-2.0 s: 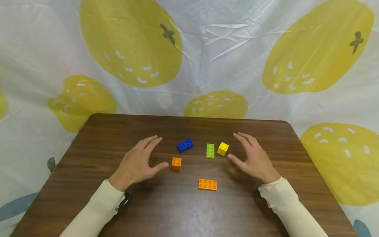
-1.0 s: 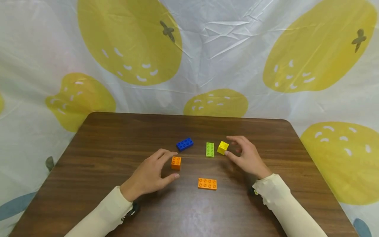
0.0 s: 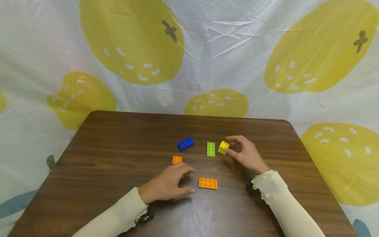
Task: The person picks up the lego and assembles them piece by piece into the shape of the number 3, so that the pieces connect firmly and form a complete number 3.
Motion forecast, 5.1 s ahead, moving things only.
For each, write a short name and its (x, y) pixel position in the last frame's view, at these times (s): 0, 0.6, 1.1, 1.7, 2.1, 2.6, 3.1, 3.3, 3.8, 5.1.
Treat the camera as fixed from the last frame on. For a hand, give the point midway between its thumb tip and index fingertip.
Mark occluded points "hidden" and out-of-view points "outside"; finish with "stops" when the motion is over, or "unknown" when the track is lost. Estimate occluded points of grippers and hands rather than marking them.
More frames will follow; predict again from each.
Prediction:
yellow square brick: (223, 147) (223, 147) (223, 147) (224, 148) (224, 148) (224, 149) (220, 153) (217, 155) (214, 161) (211, 172)
left hand: (197, 177) (202, 181) (203, 182) (204, 181) (204, 180) (203, 181) (202, 181) (202, 181) stops
right hand: (226, 142) (225, 143) (224, 145) (224, 145) (224, 145) (225, 146) (221, 150) (218, 152) (215, 158) (212, 167)

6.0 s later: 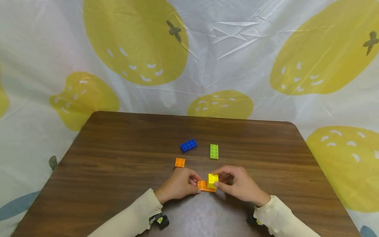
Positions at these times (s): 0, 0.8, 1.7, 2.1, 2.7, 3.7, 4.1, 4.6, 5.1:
right hand: (213, 176) (214, 179) (214, 179) (213, 180) (214, 181) (213, 179) (212, 172) (212, 161) (207, 151)

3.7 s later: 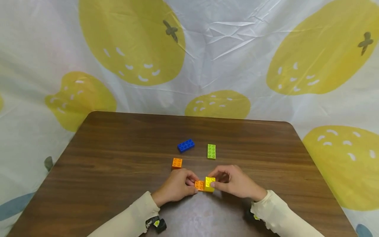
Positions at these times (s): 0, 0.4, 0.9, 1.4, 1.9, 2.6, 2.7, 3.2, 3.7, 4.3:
right hand: (211, 179) (210, 172) (210, 160) (205, 151) (200, 146) (193, 141) (193, 141) (190, 140) (191, 143) (191, 144)

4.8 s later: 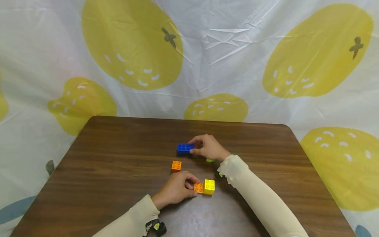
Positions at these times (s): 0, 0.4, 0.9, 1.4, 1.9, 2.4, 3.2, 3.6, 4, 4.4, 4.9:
blue rectangular brick: (186, 149) (188, 148) (189, 148) (190, 151) (191, 153) (195, 157) (202, 169) (204, 176) (205, 179) stops
right hand: (191, 146) (194, 146) (195, 147) (196, 149) (197, 152) (201, 156) (208, 167) (210, 174) (211, 177) (212, 178) (213, 180)

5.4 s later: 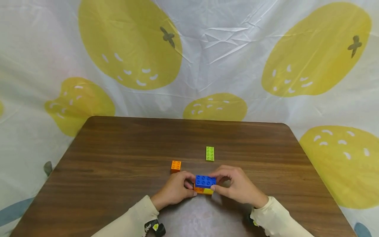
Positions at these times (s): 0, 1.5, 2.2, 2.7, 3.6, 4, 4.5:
right hand: (210, 179) (210, 181) (210, 181) (210, 181) (206, 166) (199, 160) (188, 158)

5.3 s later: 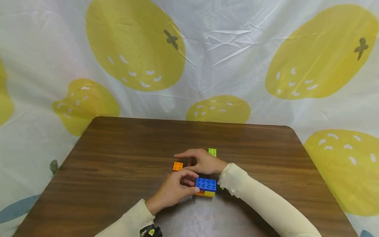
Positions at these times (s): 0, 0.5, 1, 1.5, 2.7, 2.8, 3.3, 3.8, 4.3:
orange square brick: (178, 167) (178, 167) (178, 165) (180, 164) (188, 160) (189, 159) (191, 159) (195, 161) (198, 161)
right hand: (183, 160) (183, 162) (183, 161) (184, 161) (192, 156) (192, 156) (195, 156) (198, 157) (201, 158)

